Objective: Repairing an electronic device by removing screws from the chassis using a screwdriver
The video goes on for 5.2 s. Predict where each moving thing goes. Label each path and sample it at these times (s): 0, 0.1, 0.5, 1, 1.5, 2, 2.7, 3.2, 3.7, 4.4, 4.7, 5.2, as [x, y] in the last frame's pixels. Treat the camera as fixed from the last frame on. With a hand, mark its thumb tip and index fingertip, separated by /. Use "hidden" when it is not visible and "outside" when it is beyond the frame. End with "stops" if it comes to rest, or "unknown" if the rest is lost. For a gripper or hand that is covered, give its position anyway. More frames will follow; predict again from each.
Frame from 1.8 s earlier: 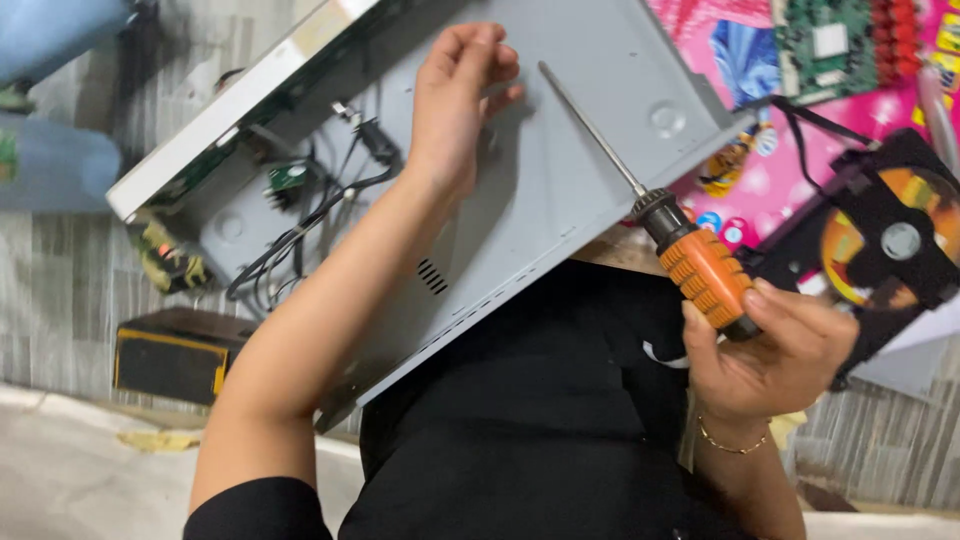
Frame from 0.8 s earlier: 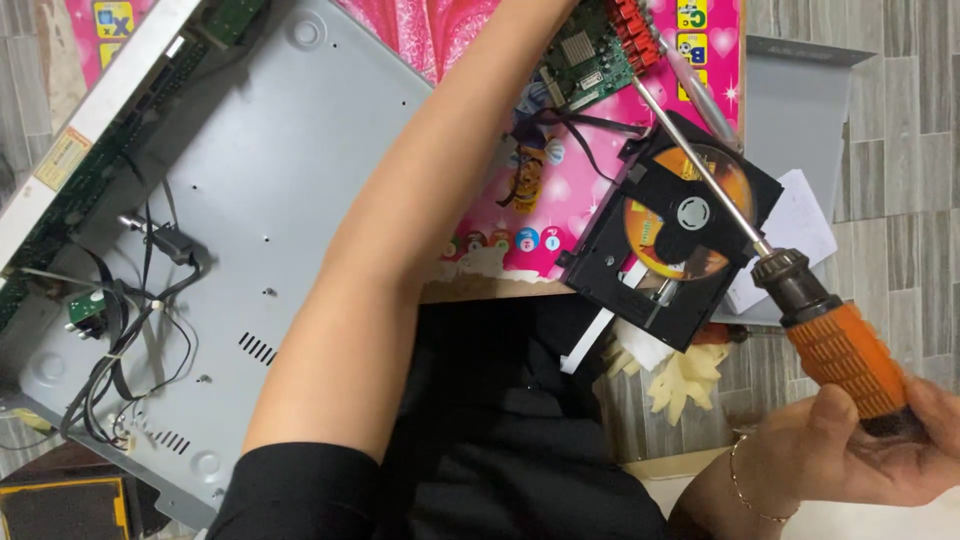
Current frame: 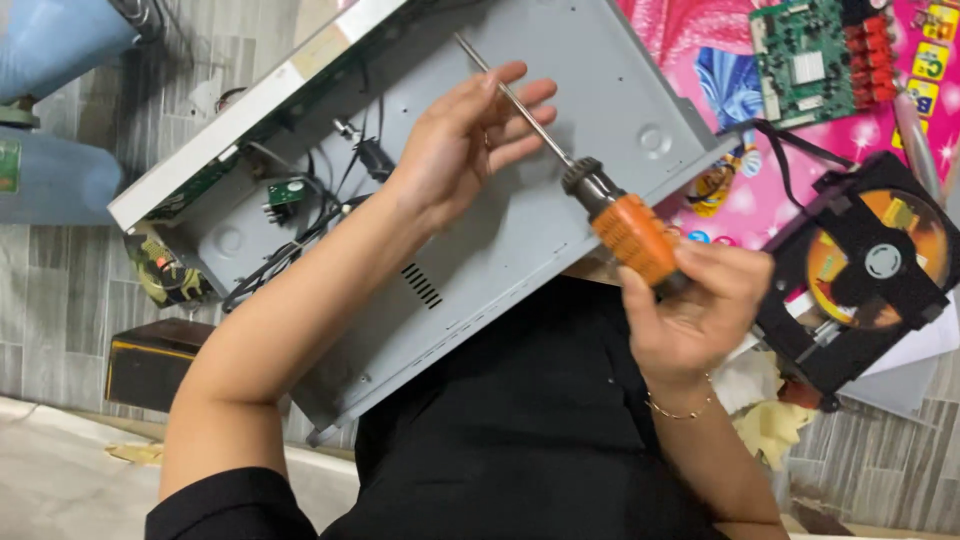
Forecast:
orange-handled screwdriver: [588, 181] [563, 172] [557, 173] [565, 155] [585, 141] [578, 133] [576, 135] [576, 136] [573, 135] [585, 136] stops
left hand: [488, 77]/[522, 77] [477, 73]/[497, 71] [461, 84]/[479, 76] [493, 74]/[517, 63] [528, 71]/[551, 66] [527, 62]/[549, 54] [522, 58]/[546, 54] [522, 56]/[540, 57] [519, 60]/[539, 61] [528, 62]/[545, 62] [529, 58]/[546, 56] [526, 59]/[551, 52]
right hand: [637, 269]/[693, 254] [608, 256]/[659, 233] [606, 243]/[622, 207] [601, 239]/[632, 195] [634, 236]/[661, 196] [622, 232]/[650, 193] [615, 234]/[644, 196] [642, 221]/[639, 227] [632, 222]/[651, 223] [643, 196]/[682, 172] [595, 155]/[584, 175] [588, 166]/[610, 139]

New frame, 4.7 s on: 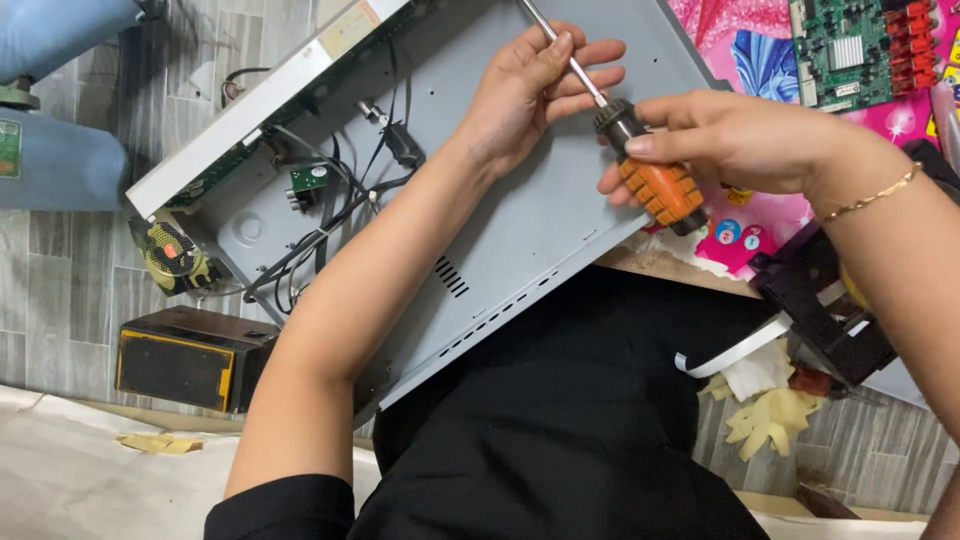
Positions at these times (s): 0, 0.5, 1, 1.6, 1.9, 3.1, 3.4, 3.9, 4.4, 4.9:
orange-handled screwdriver: [618, 125] [615, 122] [625, 112] [613, 120] [614, 119] [598, 123] [606, 117] stops
left hand: [563, 44]/[579, 42] [559, 45]/[583, 38] [563, 42]/[578, 44] [556, 43]/[577, 42] [555, 42]/[568, 50] [542, 44]/[563, 40] [559, 45]/[568, 54] [551, 46]/[569, 45] [564, 52]/[575, 58] [568, 56]/[583, 55]
right hand: [633, 144]/[618, 165] [622, 156]/[646, 128] [692, 175]/[734, 184] [650, 210]/[693, 183] [643, 214]/[701, 185] [638, 221]/[675, 203] [667, 215]/[690, 180] [658, 211]/[676, 210] [638, 224]/[692, 185] [657, 207]/[692, 185]

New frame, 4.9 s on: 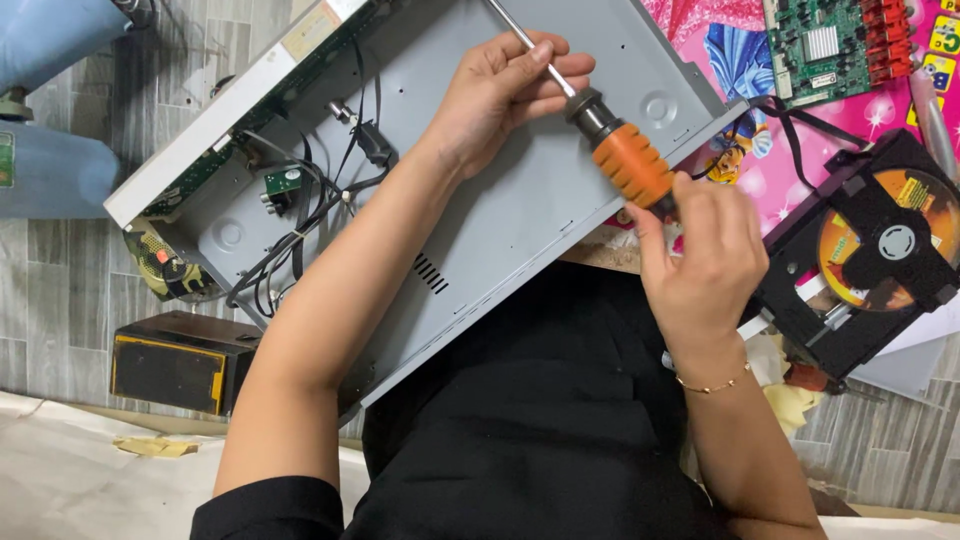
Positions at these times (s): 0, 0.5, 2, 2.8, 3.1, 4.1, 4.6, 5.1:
orange-handled screwdriver: [590, 114] [588, 116] [587, 116] [574, 120] [569, 126] [619, 171] stops
left hand: [544, 51]/[561, 50] [552, 57]/[564, 69] [550, 60]/[562, 70] [540, 60]/[554, 66] [535, 67]/[559, 62] unknown
right hand: [639, 202]/[672, 179] [659, 201]/[668, 212] [651, 212]/[676, 196] [648, 211]/[670, 199] [626, 215]/[627, 220] [692, 260]/[721, 230] [693, 261]/[722, 231] [683, 256]/[716, 227]

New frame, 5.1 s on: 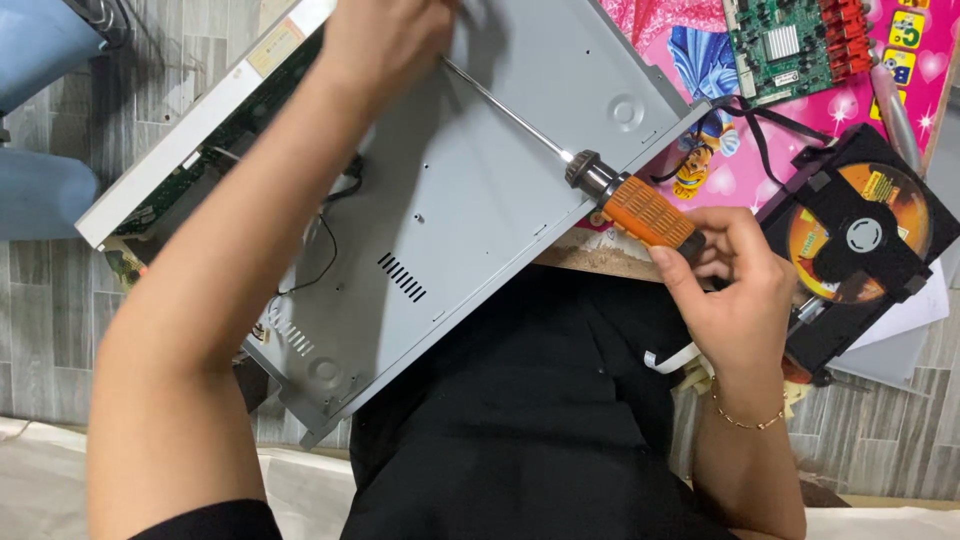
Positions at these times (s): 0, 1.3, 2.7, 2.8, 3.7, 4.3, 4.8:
orange-handled screwdriver: [591, 174] [553, 125] [546, 128] [546, 132] [553, 127] [556, 125] [548, 131]
left hand: [429, 12]/[434, 7] [486, 41]/[499, 47] [477, 43]/[498, 38] [479, 47]/[503, 45] [491, 50]/[509, 46] [494, 47]/[512, 43] [497, 51]/[511, 56]
right hand: [659, 256]/[690, 226] [599, 210]/[626, 189] [595, 227]/[620, 224] [590, 232]/[622, 217] [609, 224]/[637, 198] [612, 214]/[633, 212] [605, 238]/[643, 199]

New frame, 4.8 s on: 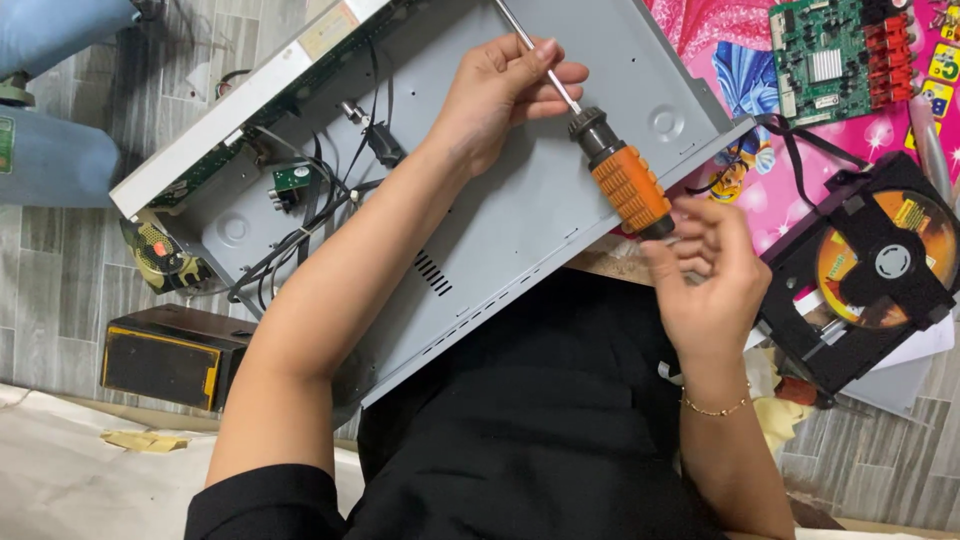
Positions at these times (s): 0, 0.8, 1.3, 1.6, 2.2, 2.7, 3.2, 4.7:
orange-handled screwdriver: [591, 132] [590, 136] [590, 134] [590, 134] [596, 129] [594, 132] [595, 133] [718, 207]
left hand: [547, 51]/[558, 56] [548, 54]/[561, 57] [553, 55]/[563, 73] [552, 59]/[565, 70] [561, 64]/[566, 81] [561, 59]/[565, 79] [559, 63]/[566, 70] [496, 39]/[491, 4]
right hand: [640, 242]/[682, 206] [655, 221]/[649, 228] [640, 237]/[657, 203] [643, 219]/[646, 235] [638, 228]/[679, 195] [648, 234]/[662, 200] [637, 229]/[665, 223] [750, 316]/[808, 306]

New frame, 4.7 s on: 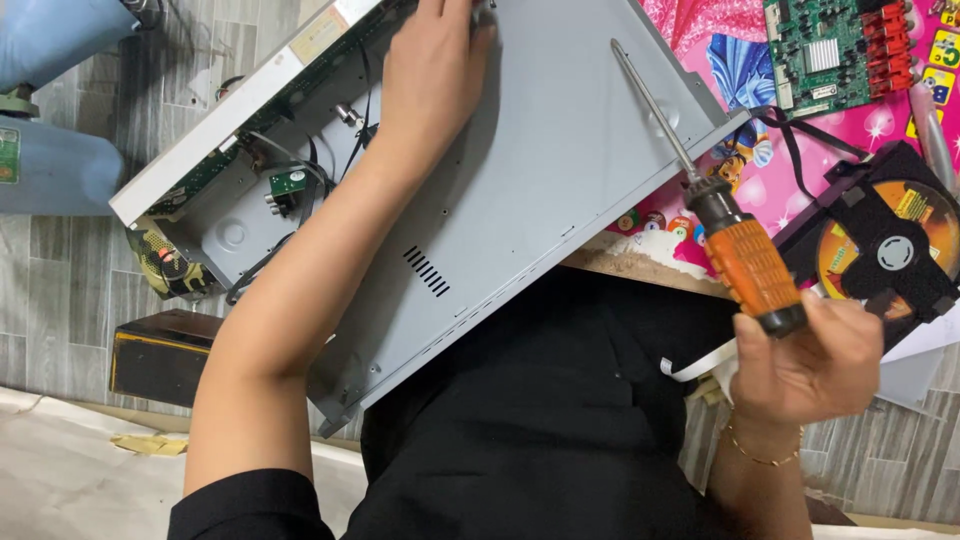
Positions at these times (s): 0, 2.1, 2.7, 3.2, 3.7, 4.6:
orange-handled screwdriver: [711, 201] [666, 250] [600, 217] [598, 214] [588, 205] [580, 199]
right hand: [745, 311]/[803, 300] [701, 347]/[735, 320] [668, 305]/[720, 284] [659, 300]/[711, 281] [641, 295]/[692, 276] [618, 276]/[656, 228]

